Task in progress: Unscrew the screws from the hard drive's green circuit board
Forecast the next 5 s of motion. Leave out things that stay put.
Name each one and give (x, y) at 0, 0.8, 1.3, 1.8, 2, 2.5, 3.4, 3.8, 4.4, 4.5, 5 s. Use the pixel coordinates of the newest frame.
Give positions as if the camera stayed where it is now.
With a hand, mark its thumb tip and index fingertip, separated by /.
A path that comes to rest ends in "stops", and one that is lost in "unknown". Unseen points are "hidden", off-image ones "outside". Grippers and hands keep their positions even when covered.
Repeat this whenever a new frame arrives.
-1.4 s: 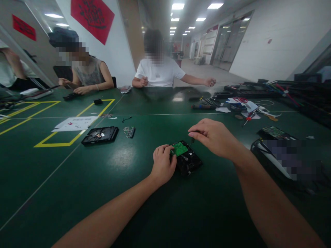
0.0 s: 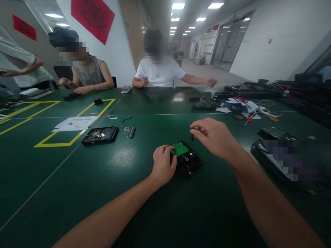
left hand: (173, 155)/(175, 148) (173, 155)/(174, 148) (173, 155)/(175, 148) (173, 155)/(175, 148) (173, 155)/(175, 148) (173, 155)/(175, 148) (174, 155)/(175, 148) (174, 155)/(175, 149) (189, 170)/(187, 151) stops
right hand: (193, 129)/(191, 128) (195, 130)/(190, 128) (199, 131)/(188, 129) (193, 131)/(191, 132) (192, 130)/(190, 134) (197, 134)/(187, 136) (197, 129)/(193, 130) (199, 130)/(193, 128) (200, 130)/(192, 127) (197, 131)/(193, 129) (198, 132)/(190, 129)

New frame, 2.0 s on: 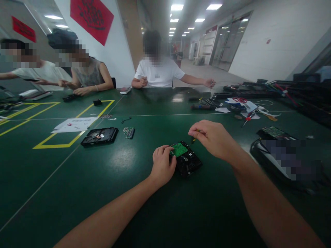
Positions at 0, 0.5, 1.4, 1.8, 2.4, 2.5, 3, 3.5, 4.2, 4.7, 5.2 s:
left hand: (173, 156)/(174, 148) (172, 156)/(174, 148) (173, 156)/(175, 149) (173, 156)/(175, 149) (189, 171)/(187, 152) stops
right hand: (191, 131)/(189, 134) (196, 135)/(186, 136) (196, 130)/(192, 131) (198, 130)/(192, 128) (199, 131)/(191, 128) (196, 131)/(192, 129) (197, 132)/(189, 130) (194, 130)/(200, 132) (195, 130)/(191, 129) (193, 131)/(190, 133) (190, 132)/(189, 130)

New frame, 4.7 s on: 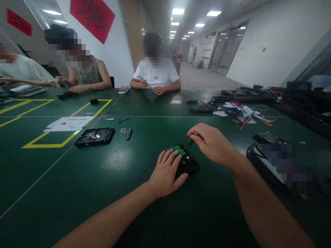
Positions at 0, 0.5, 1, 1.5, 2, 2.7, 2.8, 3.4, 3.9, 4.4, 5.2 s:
left hand: (187, 176)/(184, 156) (187, 176)/(184, 156) (187, 176)/(184, 156) (187, 176)/(184, 155) (187, 176)/(185, 156) (188, 181)/(184, 156) (189, 184)/(184, 156) (188, 182)/(183, 156) (185, 177)/(182, 153) (185, 177)/(182, 153) unknown
right hand: (192, 135)/(188, 136) (189, 136)/(188, 134) (190, 136)/(191, 135) (191, 134)/(188, 136) (189, 135)/(194, 135) (191, 133)/(189, 133) (192, 133)/(188, 131) (194, 131)/(189, 129) (193, 132)/(189, 131) (188, 135)/(194, 136) (189, 134)/(193, 134)

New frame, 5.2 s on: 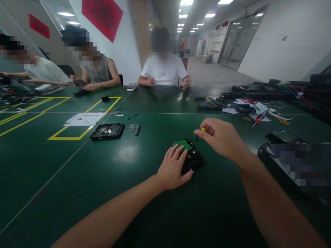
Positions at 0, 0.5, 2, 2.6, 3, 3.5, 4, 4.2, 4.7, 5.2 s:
right hand: (197, 131)/(201, 131) (202, 130)/(197, 126) (199, 131)/(195, 129) (203, 127)/(203, 128) (202, 128)/(194, 128) (199, 129)/(201, 128) (200, 128)/(195, 126) (202, 128)/(195, 125) (199, 129)/(198, 130) (205, 131)/(199, 127)

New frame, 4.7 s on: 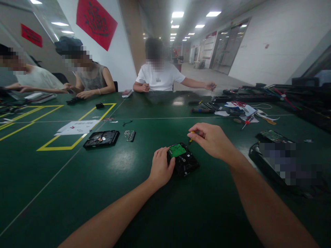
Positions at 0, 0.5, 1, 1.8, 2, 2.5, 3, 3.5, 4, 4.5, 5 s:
left hand: (172, 158)/(172, 148) (173, 158)/(172, 149) (173, 158)/(173, 149) (175, 161)/(175, 150) (177, 173)/(178, 157) (156, 169)/(158, 161) (186, 183)/(192, 178) (187, 176)/(185, 155) (189, 175)/(186, 153) stops
right hand: (190, 133)/(190, 133) (196, 134)/(191, 131) (198, 134)/(190, 134) (191, 135)/(189, 139) (195, 134)/(192, 134) (197, 134)/(191, 132) (194, 134)/(190, 130) (188, 129)/(192, 132) (190, 134)/(184, 132) (191, 133)/(184, 131) (188, 132)/(194, 135)

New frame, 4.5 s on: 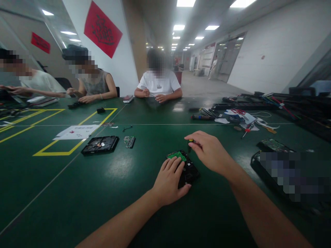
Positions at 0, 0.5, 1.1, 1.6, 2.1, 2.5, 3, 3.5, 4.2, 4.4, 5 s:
right hand: (191, 141)/(185, 139) (189, 140)/(194, 144) (192, 140)/(195, 138) (195, 143)/(184, 137) (193, 143)/(192, 141) (192, 142)/(191, 141) (199, 141)/(189, 141) (193, 142)/(195, 142) (192, 142)/(194, 140) (193, 141)/(193, 139) (193, 138)/(193, 137)

